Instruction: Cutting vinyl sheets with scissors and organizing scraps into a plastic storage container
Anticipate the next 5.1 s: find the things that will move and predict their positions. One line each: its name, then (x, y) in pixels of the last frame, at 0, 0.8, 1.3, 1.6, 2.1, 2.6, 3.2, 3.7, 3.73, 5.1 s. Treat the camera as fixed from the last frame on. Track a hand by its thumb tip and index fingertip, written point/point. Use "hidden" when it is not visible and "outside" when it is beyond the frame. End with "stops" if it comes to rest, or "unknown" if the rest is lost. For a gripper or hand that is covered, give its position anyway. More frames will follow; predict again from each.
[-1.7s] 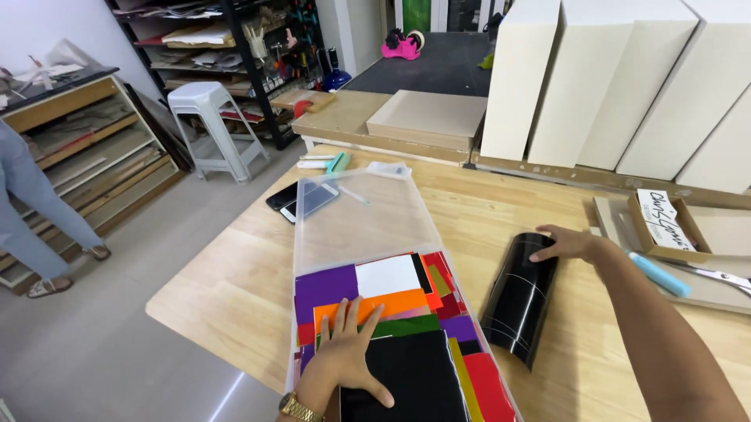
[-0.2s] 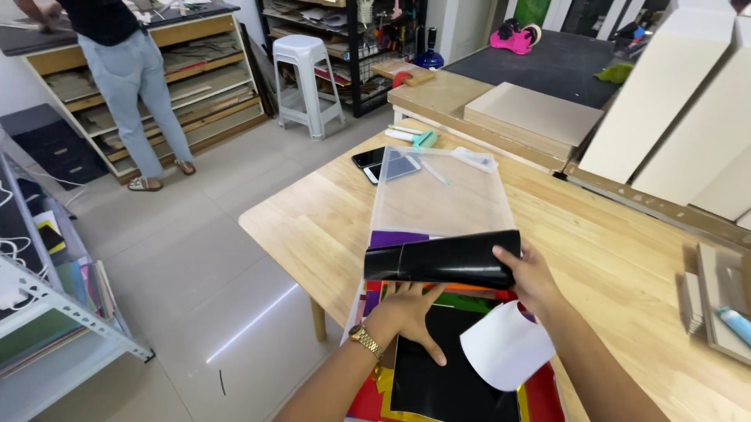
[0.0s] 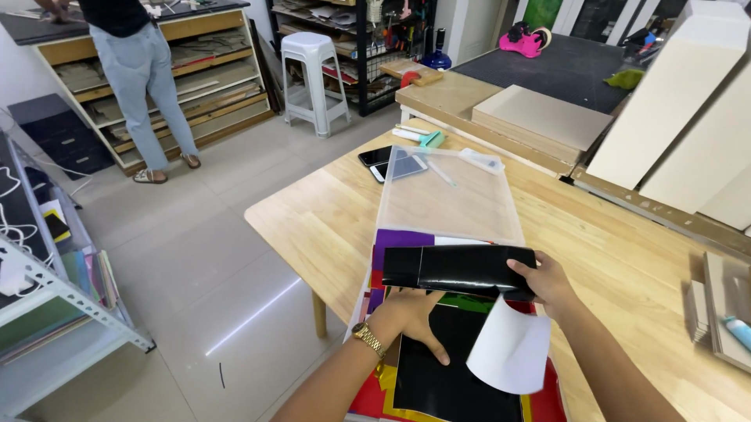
clear plastic storage case with hinged lid: (454, 287) (454, 287) (454, 287) (454, 287) (454, 287) (454, 287) (454, 287) (454, 287) (454, 287) (460, 262)
curled glossy black vinyl sheet: (459, 268) (455, 278) (450, 284) (456, 286) (458, 285) (458, 285) (456, 282) (455, 286) (455, 286) (462, 289)
small black vinyl piece with white backing: (509, 346) (510, 357) (506, 362) (521, 371) (531, 380) (550, 375) (473, 281) (480, 289) (478, 288) hidden
left hand: (445, 365)/(445, 292) (448, 364)/(419, 314) (450, 370)/(444, 291) (452, 371)/(454, 295) (451, 371)/(457, 298) (444, 368)/(474, 300) (449, 366)/(444, 304) (455, 370)/(449, 279) (455, 371)/(450, 279) (449, 369)/(461, 289)
right hand: (511, 260)/(519, 255) (510, 278)/(529, 269) (506, 291)/(517, 256) (513, 287)/(498, 272) (527, 369)/(544, 352) (542, 364)/(548, 343) (481, 306)/(466, 278) (480, 329)/(473, 292) (477, 327)/(471, 292) (526, 230)/(532, 216)

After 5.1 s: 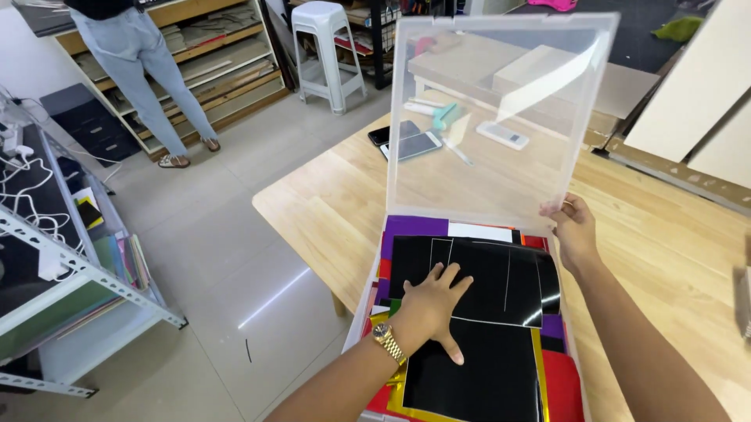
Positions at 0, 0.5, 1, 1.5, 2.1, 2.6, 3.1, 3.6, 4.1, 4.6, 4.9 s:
clear plastic storage case with hinged lid: (475, 246) (475, 325) (467, 321) (464, 323) (463, 330) (462, 324) (467, 328) (475, 339) (471, 332) (453, 312) (458, 313)
curled glossy black vinyl sheet: (473, 279) (476, 291) (468, 297) (465, 293) (491, 282) stops
left hand: (456, 366)/(472, 279) (464, 370)/(466, 288) (467, 362)/(455, 301) (431, 320)/(451, 296) (410, 336)/(417, 309) (337, 391)/(315, 346) outside/(405, 395) outside/(407, 400) (367, 420)/(331, 364) (340, 382)/(330, 347) (345, 384)/(334, 345)
right hand: (547, 212)/(555, 196) (564, 303)/(537, 275) (499, 276)/(486, 266) (492, 282)/(484, 266) (492, 293)/(486, 275) (493, 293)/(485, 266) (497, 312)/(482, 286) outside outside/(557, 384) outside/(547, 378) outside/(556, 390)

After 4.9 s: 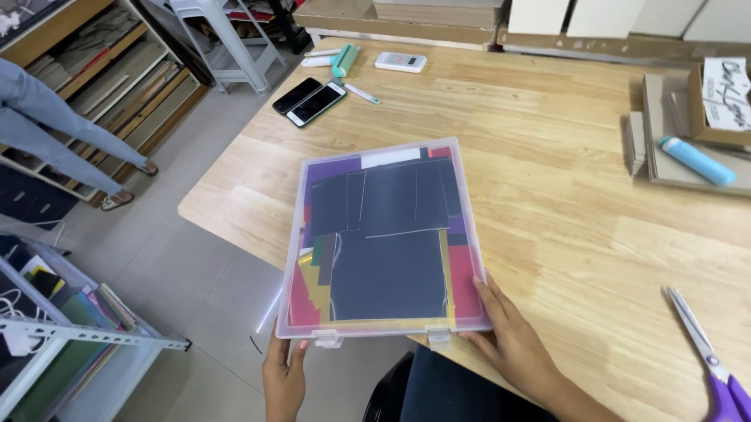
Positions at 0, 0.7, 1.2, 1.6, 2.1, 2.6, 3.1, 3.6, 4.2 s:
clear plastic storage case with hinged lid: (381, 243) (390, 233) (388, 229) (367, 216) (363, 212) (363, 211) (361, 217) (362, 217) (356, 212)
left hand: (304, 339)/(287, 311) (308, 324)/(293, 301) (311, 319)/(291, 296) (315, 335)/(294, 317) (329, 364)/(308, 343) (324, 299)/(294, 270) (337, 286)/(306, 253) (397, 298)/(376, 257) (353, 294)/(348, 270)
right hand: (462, 335)/(476, 277) (469, 331)/(479, 274) (476, 324)/(478, 270) (448, 304)/(449, 255) (443, 309)/(436, 265) (460, 349)/(452, 311) (463, 350)/(454, 325) (465, 350)/(456, 328) (390, 301)/(391, 290)

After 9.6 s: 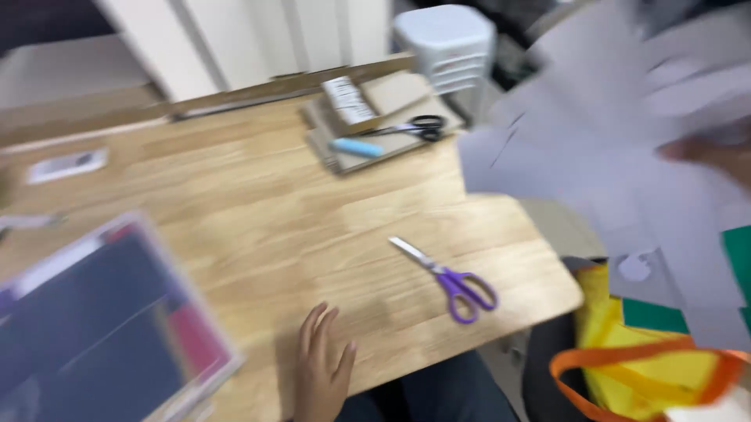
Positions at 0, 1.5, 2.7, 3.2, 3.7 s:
blue vinyl sheet with white backing: hidden (329, 384) (308, 381) (275, 373) (291, 385)
purple-handled scissors: (444, 274) (444, 274) (489, 265) (460, 336) (421, 416)
left hand: (348, 344)/(336, 313) (254, 390)/(303, 349) outside (312, 414)/(307, 402) outside/(295, 390)

